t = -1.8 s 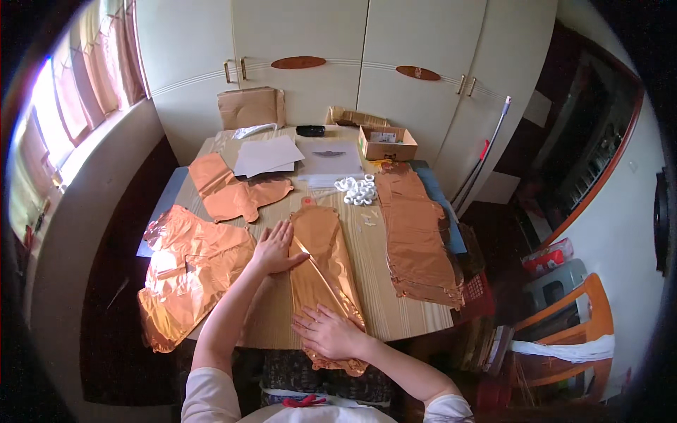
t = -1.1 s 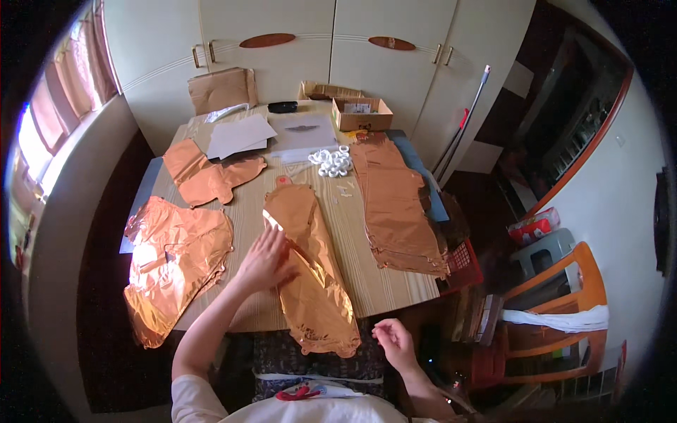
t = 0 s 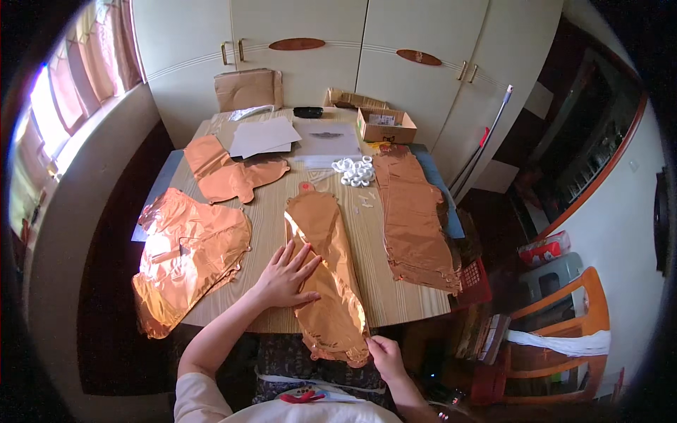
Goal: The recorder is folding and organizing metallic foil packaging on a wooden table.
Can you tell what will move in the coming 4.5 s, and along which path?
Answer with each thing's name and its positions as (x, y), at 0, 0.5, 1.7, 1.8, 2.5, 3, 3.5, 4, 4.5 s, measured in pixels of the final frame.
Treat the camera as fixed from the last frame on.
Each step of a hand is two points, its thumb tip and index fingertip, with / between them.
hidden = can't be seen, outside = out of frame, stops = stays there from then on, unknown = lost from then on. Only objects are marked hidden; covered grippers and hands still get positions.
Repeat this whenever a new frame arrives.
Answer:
long copper foil balloon bundle: (325, 272) (326, 270) (320, 262) (322, 262) (328, 298) stops
printed card with gray back: (264, 136) (264, 136) (264, 136) (267, 134) (307, 170) (317, 251) stops
right hand: (366, 339)/(363, 349) (366, 335)/(363, 343) (346, 227)/(346, 215) (344, 227)/(343, 216) (368, 203)/(374, 192) (357, 256)/(356, 247) (350, 277)/(346, 272) (347, 290)/(344, 276) (349, 300)/(344, 277)

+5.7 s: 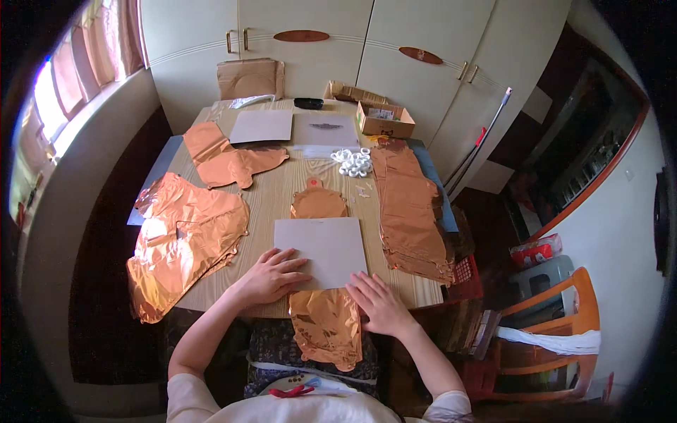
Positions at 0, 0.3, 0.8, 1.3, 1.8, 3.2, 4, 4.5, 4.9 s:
long copper foil balloon bundle: (324, 299) (325, 300) (326, 300) (323, 300) (322, 261) (317, 262) (317, 258) stops
left hand: (295, 288)/(309, 277) (296, 293)/(308, 277) (292, 321)/(303, 290) (296, 318)/(301, 288) (297, 286)/(289, 279) (295, 283)/(284, 283) (339, 333)/(327, 290) (338, 337)/(331, 292) (339, 339)/(332, 293)
right hand: (361, 314)/(349, 288) (357, 311)/(350, 284) (352, 308)/(349, 283) (352, 291)/(352, 280) (352, 275)/(359, 273) (339, 277)/(354, 276) (338, 278)/(351, 266) (346, 263)/(354, 260) (339, 271)/(341, 239)

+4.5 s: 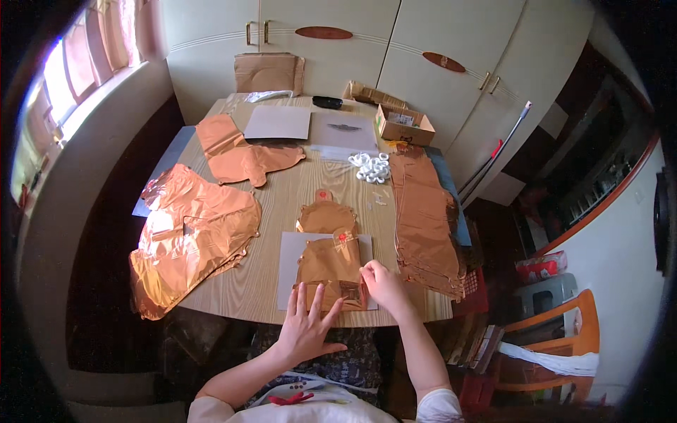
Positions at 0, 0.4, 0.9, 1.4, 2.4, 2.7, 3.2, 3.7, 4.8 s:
left hand: (345, 347)/(341, 301) (345, 349)/(342, 302) (343, 350)/(342, 301) (343, 350)/(342, 302) (338, 355)/(338, 311) (323, 343)/(318, 302) (311, 337)/(302, 294) (295, 305)/(289, 280) (340, 350)/(337, 303)
right hand: (357, 271)/(365, 269) (350, 280)/(354, 247) (351, 258)/(355, 233) (352, 242)/(349, 225) (330, 292)/(331, 261) (331, 290)/(336, 258) (331, 290)/(333, 259) (330, 290)/(345, 254) (344, 274)/(358, 241)

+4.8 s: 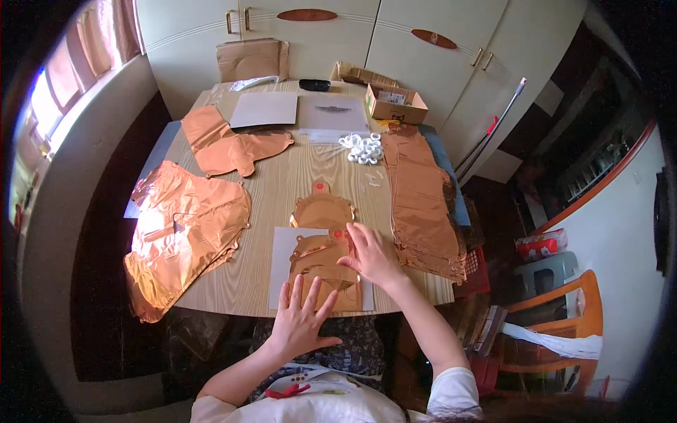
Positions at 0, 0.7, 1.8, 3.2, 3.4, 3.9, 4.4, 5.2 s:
long copper foil balloon bundle: (323, 257) (324, 257) (323, 258) (323, 256) (326, 255) (324, 251) (323, 255) (322, 241)
printed card with gray back: (320, 268) (320, 268) (320, 268) (320, 268) (320, 270) (378, 178) (359, 255) (328, 307)
right hand: (340, 261)/(351, 226) (348, 297)/(363, 262) (345, 285)/(350, 246) (341, 263)/(354, 215) (353, 235)/(369, 226) (440, 181)/(441, 174) (440, 274)/(441, 268) (374, 348)/(370, 343)

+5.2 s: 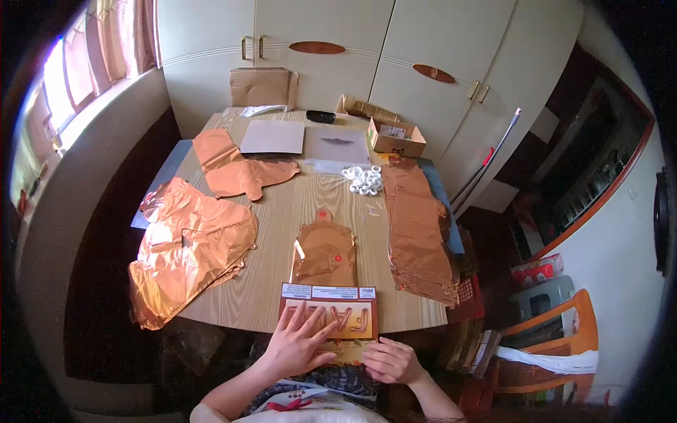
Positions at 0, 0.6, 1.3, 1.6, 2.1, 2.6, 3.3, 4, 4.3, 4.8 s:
long copper foil balloon bundle: (325, 264) (325, 258) (322, 251) (324, 248) (324, 247) (325, 246) (322, 290) (319, 298) (324, 296) (325, 297)
printed card with gray back: (329, 323) (331, 316) (328, 306) stops
left hand: (334, 357)/(334, 321) (340, 351)/(337, 314) (340, 341)/(338, 303) stops
right hand: (370, 366)/(367, 361) (345, 272)/(345, 250) (343, 264)/(343, 237) (337, 248)/(349, 222) (344, 267)/(349, 241) (343, 264)/(345, 254) (346, 283)/(340, 277) (341, 289)/(335, 281) (342, 288)/(336, 281) (345, 319)/(339, 286)

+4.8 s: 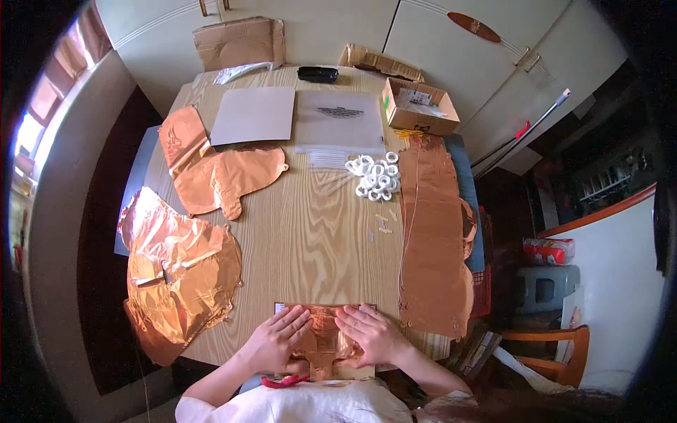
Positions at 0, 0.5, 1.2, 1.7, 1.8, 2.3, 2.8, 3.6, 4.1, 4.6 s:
long copper foil balloon bundle: (324, 333) (328, 335) (327, 324) (313, 321) (316, 320) (322, 329) (320, 325) (320, 328) stops
left hand: (303, 355)/(310, 321) (329, 340)/(328, 304) (330, 334)/(329, 297) (296, 312)/(290, 277) (302, 309)/(296, 274) (336, 327)/(345, 293) (337, 327)/(350, 295) stops
right hand: (344, 354)/(339, 319) (341, 352)/(337, 321) (331, 326)/(341, 297) (326, 335)/(341, 292) (327, 335)/(342, 292) (330, 336)/(342, 301) (328, 345)/(334, 330) (324, 345)/(333, 343) (329, 344)/(328, 340) (319, 377)/(328, 351)

